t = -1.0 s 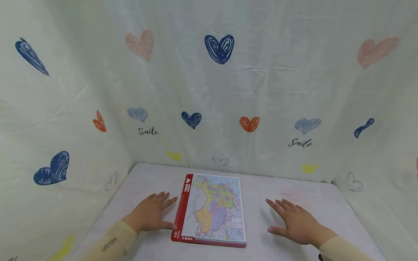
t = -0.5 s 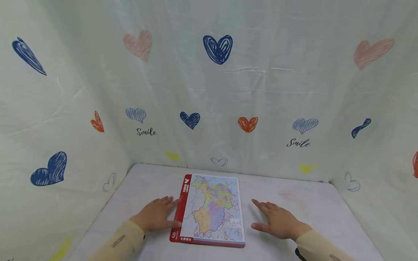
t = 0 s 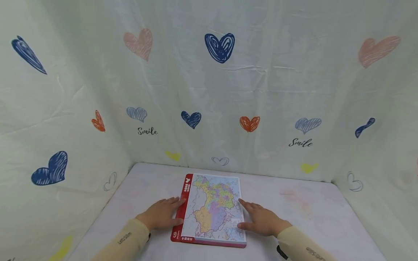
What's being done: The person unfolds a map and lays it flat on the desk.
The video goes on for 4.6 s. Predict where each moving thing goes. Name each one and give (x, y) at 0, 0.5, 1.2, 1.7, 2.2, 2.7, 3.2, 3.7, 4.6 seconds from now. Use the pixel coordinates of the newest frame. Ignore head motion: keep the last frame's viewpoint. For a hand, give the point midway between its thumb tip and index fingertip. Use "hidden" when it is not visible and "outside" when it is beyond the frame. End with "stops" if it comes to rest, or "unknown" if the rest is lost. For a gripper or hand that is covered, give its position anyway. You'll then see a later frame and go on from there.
folding map with red border: (211, 209) (211, 209) (211, 207) (211, 206) (212, 206) (213, 205) (216, 205) (218, 205) (222, 203)
left hand: (180, 214) (182, 210) (180, 209) (180, 210) (180, 210) (180, 209) (180, 209) (177, 210) (171, 210)

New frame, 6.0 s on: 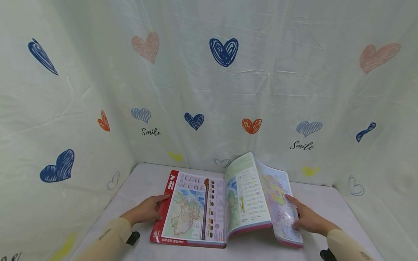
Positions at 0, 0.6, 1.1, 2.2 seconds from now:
folding map with red border: (229, 204) (233, 205) (236, 208) (238, 213)
left hand: (163, 210) (159, 210) (156, 210) (153, 209)
right hand: (290, 213) (303, 216) (313, 220) (326, 231)

